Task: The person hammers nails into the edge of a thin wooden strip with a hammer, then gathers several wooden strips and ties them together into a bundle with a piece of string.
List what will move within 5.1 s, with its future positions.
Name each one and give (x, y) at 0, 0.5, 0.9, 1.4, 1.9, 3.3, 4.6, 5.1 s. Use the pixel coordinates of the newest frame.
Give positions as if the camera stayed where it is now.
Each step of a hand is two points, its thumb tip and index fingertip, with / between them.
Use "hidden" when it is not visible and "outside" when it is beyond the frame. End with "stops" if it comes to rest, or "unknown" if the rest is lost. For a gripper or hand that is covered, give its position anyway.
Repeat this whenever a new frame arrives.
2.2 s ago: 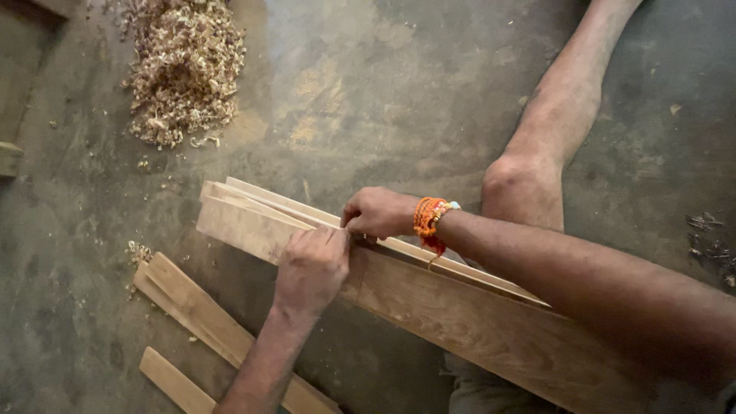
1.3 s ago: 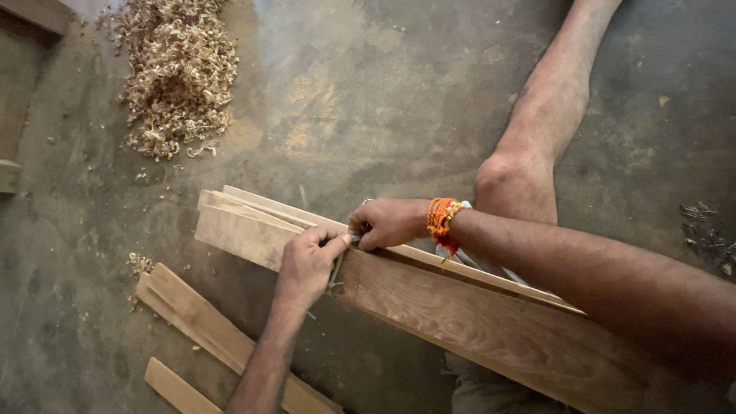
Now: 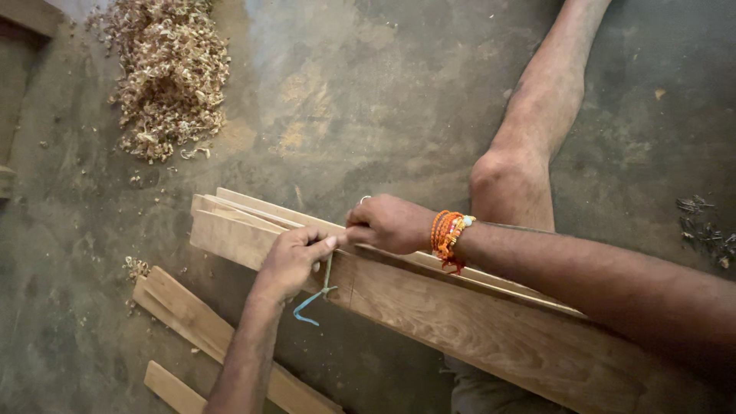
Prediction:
bundle of wooden strips: (442, 301) (440, 297) (430, 299) (431, 301) (421, 304) (429, 320) (435, 316) (433, 313)
blue-green string: (327, 276) (328, 273) (327, 256) (331, 258) (332, 258) (331, 272) (326, 286) (325, 285)
left hand: (336, 236)/(339, 247) (328, 241)/(334, 239) (308, 253)/(313, 245) (319, 251)/(320, 243) (327, 254)/(327, 245) (326, 273)/(324, 264) (332, 259)/(333, 244) (330, 255)/(327, 248)
right hand: (348, 239)/(354, 231) (346, 235)/(353, 227) (354, 236)/(365, 231) (346, 230)/(355, 230) (338, 241)/(346, 236) (350, 251)/(354, 247) (342, 259)/(337, 250) (343, 248)/(340, 234)

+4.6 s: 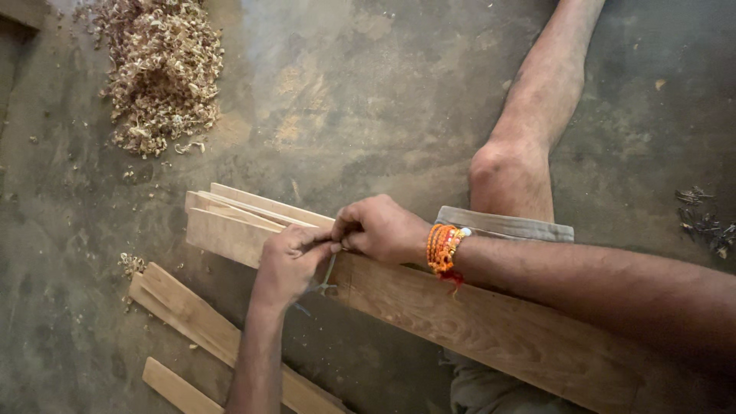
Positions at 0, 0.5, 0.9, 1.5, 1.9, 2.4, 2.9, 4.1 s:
blue-green string: (329, 271) (329, 270) (333, 268) (336, 269) (337, 267) (339, 262) (333, 271) (346, 272)
left hand: (334, 244)/(335, 229) (332, 239)/(330, 232) (329, 235)/(329, 238) (341, 243)/(344, 237) (342, 243)/(343, 241) (325, 273)/(318, 259) (310, 292)/(310, 288) (341, 248)/(337, 242)
right hand: (345, 243)/(340, 235) (346, 232)/(342, 219) (336, 238)/(336, 225) (338, 235)/(339, 221) (348, 235)/(342, 226) (355, 241)/(344, 236) (355, 241)/(357, 236) (352, 239)/(352, 231)

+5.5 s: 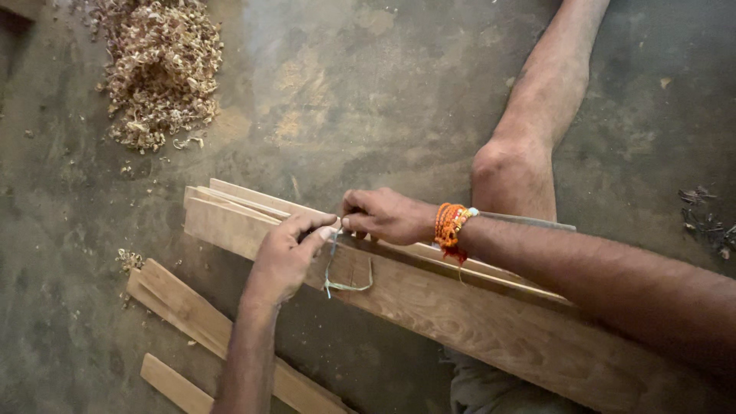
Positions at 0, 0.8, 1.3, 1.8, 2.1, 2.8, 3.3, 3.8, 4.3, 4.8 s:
blue-green string: (331, 274) (334, 279) (343, 286) (330, 279) (333, 279) (339, 291) (328, 276) (331, 272) (331, 284) (328, 286)
left hand: (329, 231)/(335, 219) (343, 237)/(338, 232) (348, 233)/(338, 232) (340, 228)/(339, 241) (337, 225)/(332, 243) (343, 238)/(337, 235) (335, 243)/(330, 242) (333, 242)/(331, 238) (343, 250)/(345, 236) (344, 250)/(345, 237)
right hand: (345, 222)/(347, 221) (341, 216)/(344, 214) (348, 229)/(339, 228) (356, 242)/(352, 235) (349, 246)/(351, 238) (350, 234)/(361, 241) (356, 238)/(367, 238) (361, 228)/(366, 225) (348, 223)/(352, 233) (342, 230)/(348, 235)

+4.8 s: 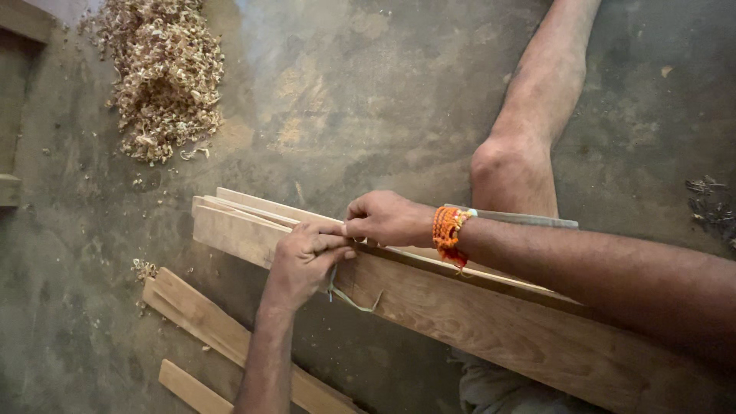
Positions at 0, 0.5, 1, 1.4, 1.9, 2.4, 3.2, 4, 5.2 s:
left hand: (348, 251)/(349, 238) (349, 248)/(343, 238) (342, 243)/(339, 234) (342, 242)/(341, 230) (338, 239)/(336, 226) (332, 245)/(328, 242) (328, 243)/(334, 244) (335, 241)/(333, 238) (338, 244)/(335, 238)
right hand: (346, 231)/(353, 236) (353, 242)/(348, 231) (352, 247)/(346, 233) (355, 245)/(347, 235) (348, 244)/(344, 234) (347, 245)/(346, 236) (340, 239)/(336, 234) (346, 239)/(340, 231) (348, 243)/(347, 236)

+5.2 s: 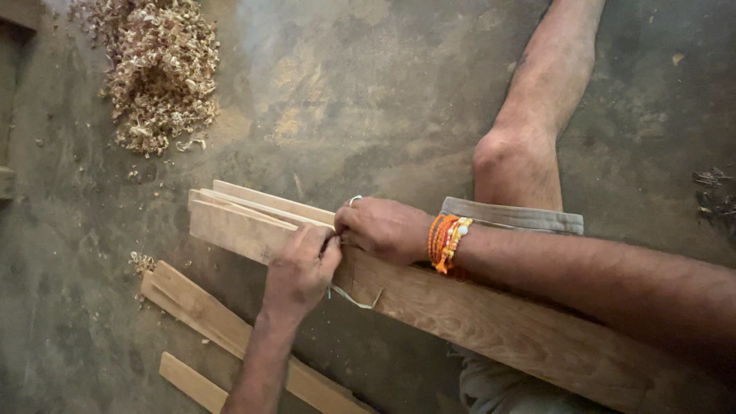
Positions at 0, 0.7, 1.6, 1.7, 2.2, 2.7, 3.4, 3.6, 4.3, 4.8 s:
left hand: (334, 242)/(331, 235) (332, 241)/(334, 243) (334, 241)/(338, 240) (334, 240)/(339, 240) (335, 242)/(337, 235) (337, 241)/(340, 242) (338, 237)/(341, 243) (338, 240)/(345, 247) (336, 234)/(344, 243) (333, 241)/(339, 233)
right hand: (344, 240)/(343, 233) (349, 240)/(344, 233) (351, 247)/(351, 237) (350, 246)/(352, 237) (345, 239)/(355, 235) (350, 241)/(347, 230) (365, 248)/(360, 237) (358, 248)/(361, 239) (344, 239)/(355, 236) (336, 246)/(355, 235)

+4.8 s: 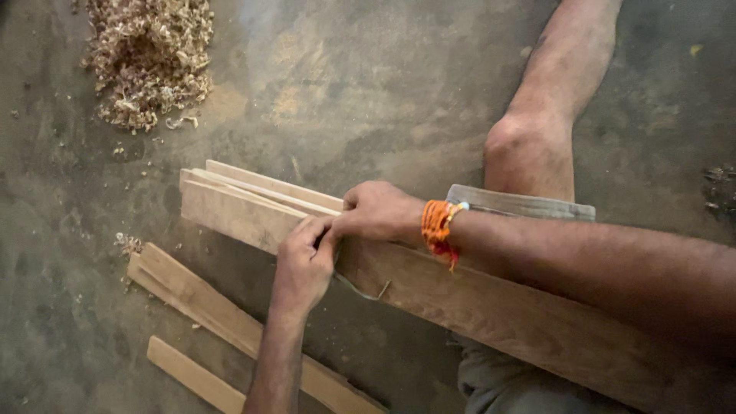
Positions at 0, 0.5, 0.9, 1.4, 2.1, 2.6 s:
right hand: (336, 232)/(355, 222) (354, 227)/(354, 218) (352, 227)/(353, 218) (354, 225)/(360, 218) (364, 228)/(364, 225) (354, 231)/(360, 224)

